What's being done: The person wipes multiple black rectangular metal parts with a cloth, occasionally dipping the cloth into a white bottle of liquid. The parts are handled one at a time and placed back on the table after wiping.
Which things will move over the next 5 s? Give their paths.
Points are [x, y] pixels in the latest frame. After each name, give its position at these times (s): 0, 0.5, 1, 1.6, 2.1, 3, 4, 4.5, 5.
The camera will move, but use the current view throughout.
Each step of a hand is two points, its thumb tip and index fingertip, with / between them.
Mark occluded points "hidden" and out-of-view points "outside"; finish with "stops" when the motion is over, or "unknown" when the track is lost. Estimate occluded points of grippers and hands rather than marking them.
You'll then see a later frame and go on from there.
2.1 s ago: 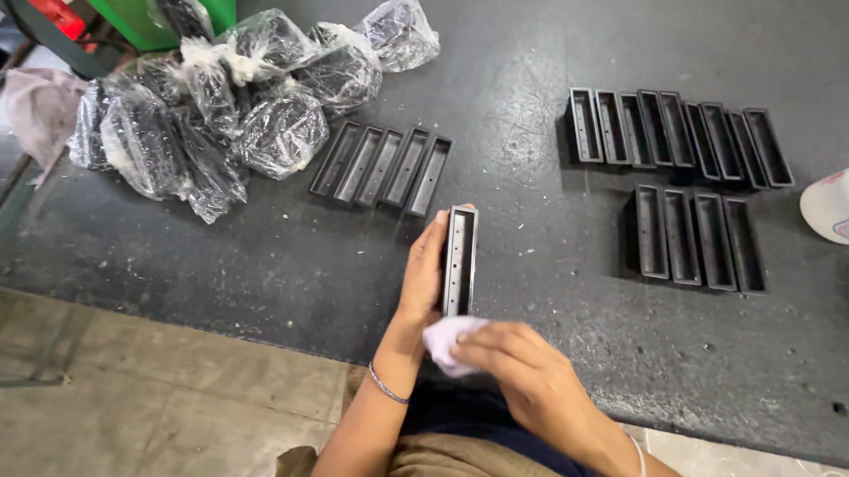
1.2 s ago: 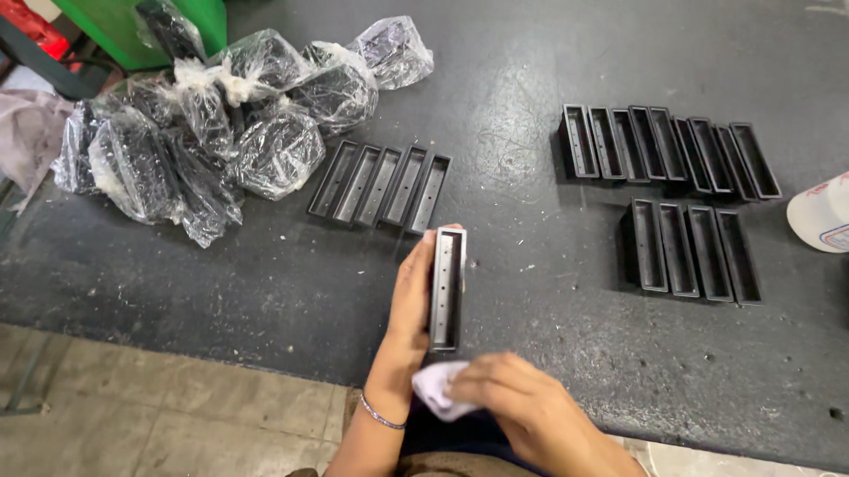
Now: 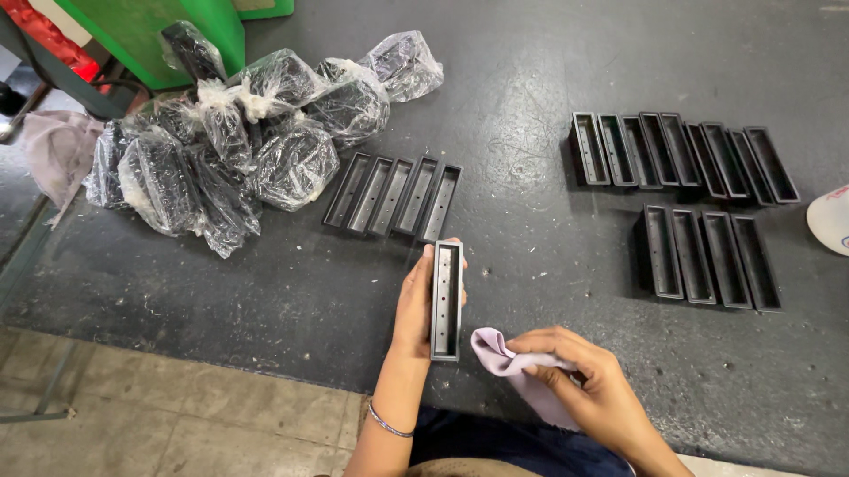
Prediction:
lavender cloth: [515, 364] [481, 267] [474, 286] [578, 271] [664, 212] [669, 214] [705, 203] stops
black rectangular metal part: [447, 301] [471, 323] [482, 333] [448, 296] [453, 294] [467, 297] [484, 263] [496, 265] [487, 256]
left hand: [426, 249]/[458, 243] [467, 265]/[482, 257] [471, 286]/[491, 269] [434, 249]/[459, 240] [453, 252]/[479, 248] [467, 252]/[490, 261] [492, 287]/[463, 238] [490, 301]/[484, 242] [497, 288]/[469, 238]
right hand: [530, 372]/[514, 349] [503, 298]/[496, 269] [516, 315]/[496, 296] [601, 279]/[584, 258] [673, 216]/[681, 201] [677, 214]/[689, 202] [712, 204]/[729, 189] stops

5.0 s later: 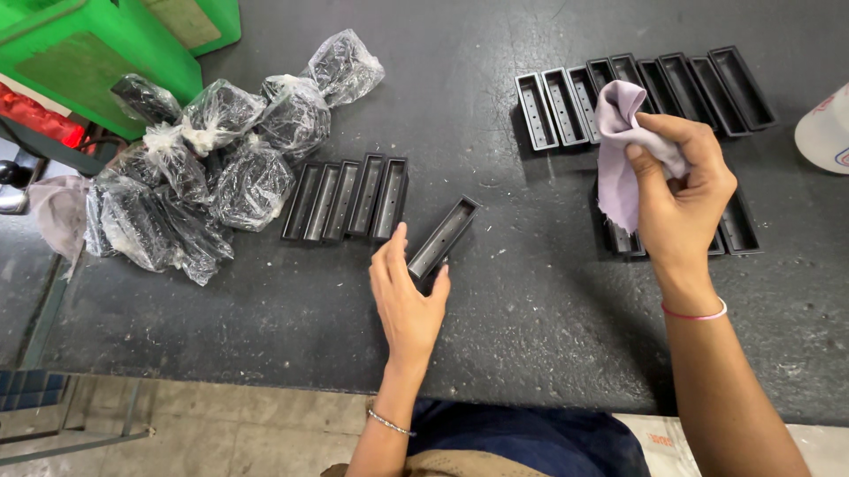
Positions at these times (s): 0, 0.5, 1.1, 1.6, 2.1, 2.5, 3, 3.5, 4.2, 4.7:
lavender cloth: [622, 146] [628, 145] [779, 111] [693, 116] [619, 120] [559, 182] [440, 164] [397, 260] [386, 308] [398, 193]
black rectangular metal part: [443, 238] [448, 228] [407, 173] [405, 182] [403, 190] stops
black rectangular metal part: [536, 111] [536, 111] [536, 111] [498, 150] [467, 181] [456, 213] [453, 235] [461, 212] [456, 230] [451, 252]
left hand: [443, 270]/[399, 226] [447, 256]/[440, 236] [457, 197]/[442, 163] unknown
right hand: [630, 145]/[641, 130] [635, 141]/[648, 126] [789, 112]/[821, 86] outside [633, 151]/[644, 116] [570, 170]/[566, 146] [463, 192]/[451, 155] [432, 285]/[399, 270] [423, 325]/[391, 313] [427, 220]/[398, 201]

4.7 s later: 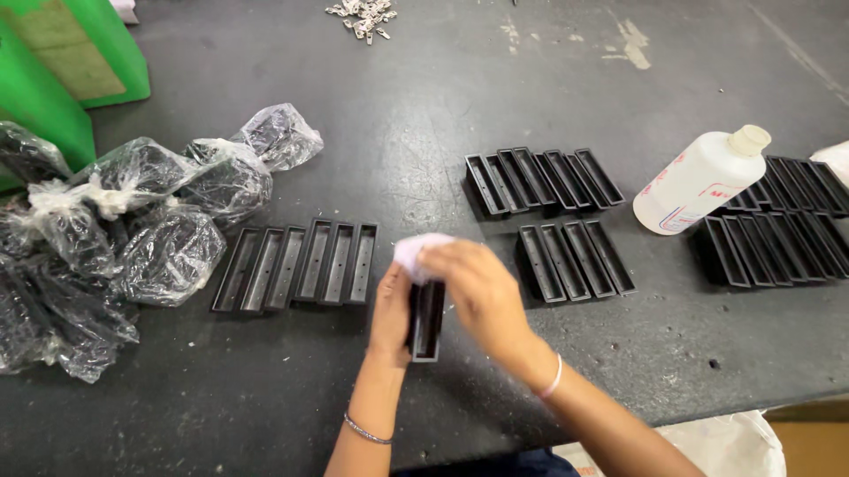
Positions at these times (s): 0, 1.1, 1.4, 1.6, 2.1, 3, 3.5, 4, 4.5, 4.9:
lavender cloth: [419, 253] [437, 424] [464, 315] [438, 253] [419, 380] [619, 203] [637, 206] [635, 208] [631, 208] [627, 208]
black rectangular metal part: [427, 311] [409, 291] [417, 295] [427, 309] [431, 298] [427, 294] [434, 292] [437, 295] [448, 269] [420, 272]
left hand: [408, 259]/[424, 246] [390, 253]/[424, 257] [400, 256]/[422, 248] [411, 262]/[426, 246] [417, 255]/[434, 247] [421, 255]/[445, 254] [427, 253]/[446, 247] [432, 254]/[445, 249] [469, 273]/[430, 235] [431, 294]/[395, 254]
right hand: [445, 277]/[423, 260] [474, 424]/[440, 409] [487, 330]/[466, 292] [456, 271]/[439, 244] [457, 397]/[425, 391] [616, 206]/[624, 188] [629, 204]/[643, 186] [625, 203]/[638, 189] stops

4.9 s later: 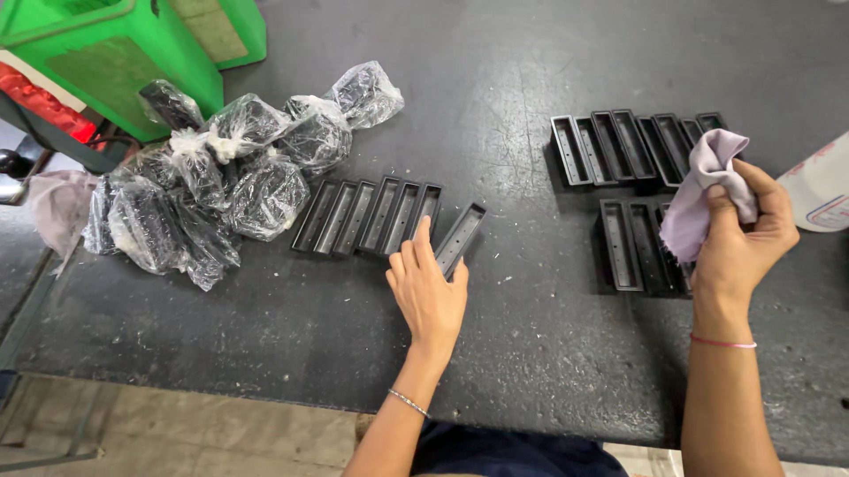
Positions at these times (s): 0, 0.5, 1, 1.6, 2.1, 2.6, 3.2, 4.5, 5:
lavender cloth: [703, 189] [705, 188] [703, 186] [564, 307] [528, 314] stops
black rectangular metal part: [423, 216] [423, 216] [423, 216] [423, 216] [423, 216] [421, 206] [455, 161] [541, 5] [542, 3]
black rectangular metal part: [458, 240] [452, 221] [448, 221] [448, 221] [448, 221] [451, 207] [478, 165] [559, 5] [560, 2]
black rectangular metal part: [316, 216] [316, 216] [316, 216] [316, 216] [316, 216] [310, 193] [357, 153] [466, 8] [465, 7]
black rectangular metal part: [336, 217] [336, 217] [336, 217] [336, 217] [336, 217] [329, 201] [375, 154] [480, 6] [481, 8]
black rectangular metal part: [354, 219] [354, 219] [354, 219] [354, 219] [354, 219] [349, 202] [394, 159] [494, 6] [495, 6]
black rectangular metal part: [379, 215] [379, 215] [379, 215] [379, 215] [379, 215] [372, 208] [415, 167] [510, 8] [511, 7]
black rectangular metal part: [401, 219] [401, 219] [401, 219] [401, 219] [401, 219] [395, 206] [435, 162] [526, 7] [527, 7]
left hand: [460, 263]/[424, 218] [462, 245]/[438, 220] [442, 282]/[417, 218] [426, 265]/[396, 204] [358, 266]/[340, 210] [359, 255]/[356, 206] [406, 208]/[401, 163] [503, 52]/outside [484, 48]/outside
right hand: [713, 188]/[732, 166] [715, 189]/[732, 172] [715, 183]/[734, 165] [566, 286]/[556, 267] [505, 256]/[519, 221] [377, 261]/[370, 210] [425, 214]/[418, 168] [520, 43]/outside [524, 49]/outside

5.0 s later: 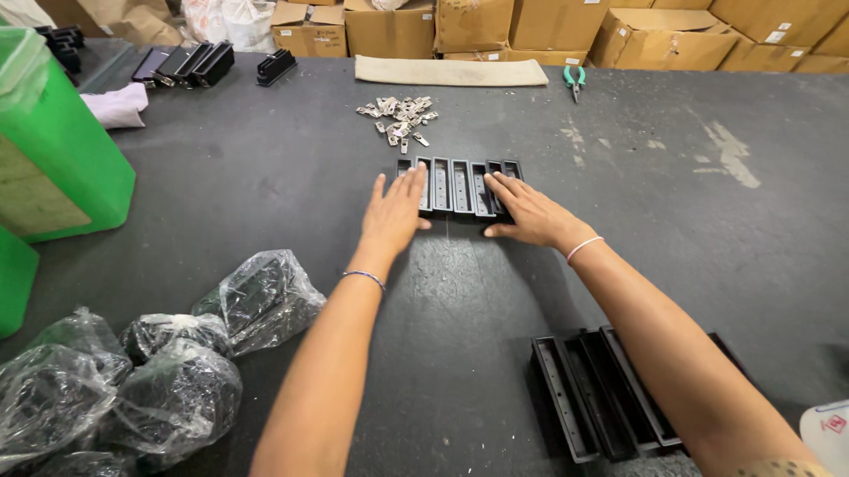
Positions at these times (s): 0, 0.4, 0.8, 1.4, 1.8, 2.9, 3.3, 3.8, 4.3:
black rectangular metal part: [497, 184] [495, 184] [502, 186] [498, 183] [496, 191] [526, 224] [526, 224] [526, 224] hidden
black rectangular metal part: [515, 182] [514, 181] [520, 181] [517, 180] [513, 189] [544, 223] [544, 223] [544, 223] hidden
black rectangular metal part: [403, 180] [400, 177] [400, 178] [398, 177] [399, 177] [422, 224] [422, 224] [422, 224] hidden
black rectangular metal part: [423, 183] [420, 184] [420, 183] [418, 182] [417, 183] [445, 224] [445, 224] [445, 224] hidden
left hand: [428, 225]/[420, 162] [415, 219]/[413, 160] [425, 216]/[418, 176] [427, 214]/[417, 177] [430, 226]/[418, 175] outside outside outside outside
right hand: [481, 237]/[486, 171] [481, 236]/[486, 174] [498, 229]/[498, 171] [497, 225]/[488, 173] [510, 241]/[496, 186] outside outside outside outside

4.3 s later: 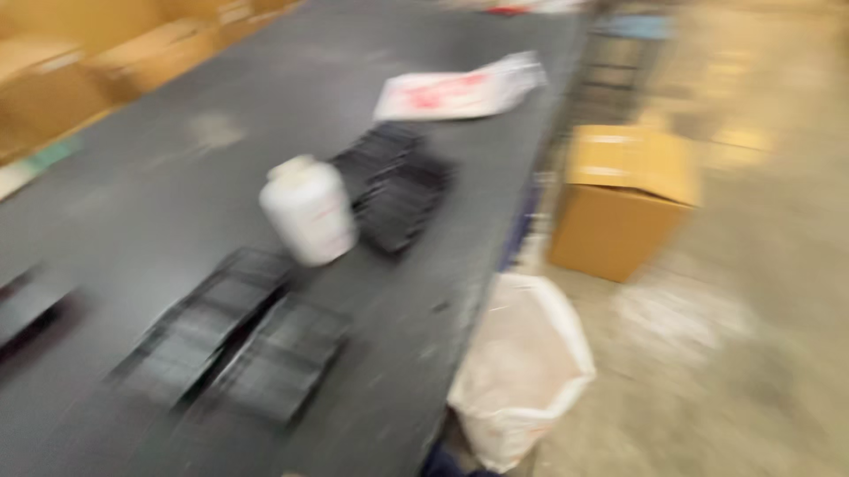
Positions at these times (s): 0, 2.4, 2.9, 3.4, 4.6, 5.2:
lavender cloth: hidden hidden outside outside outside [227, 281]

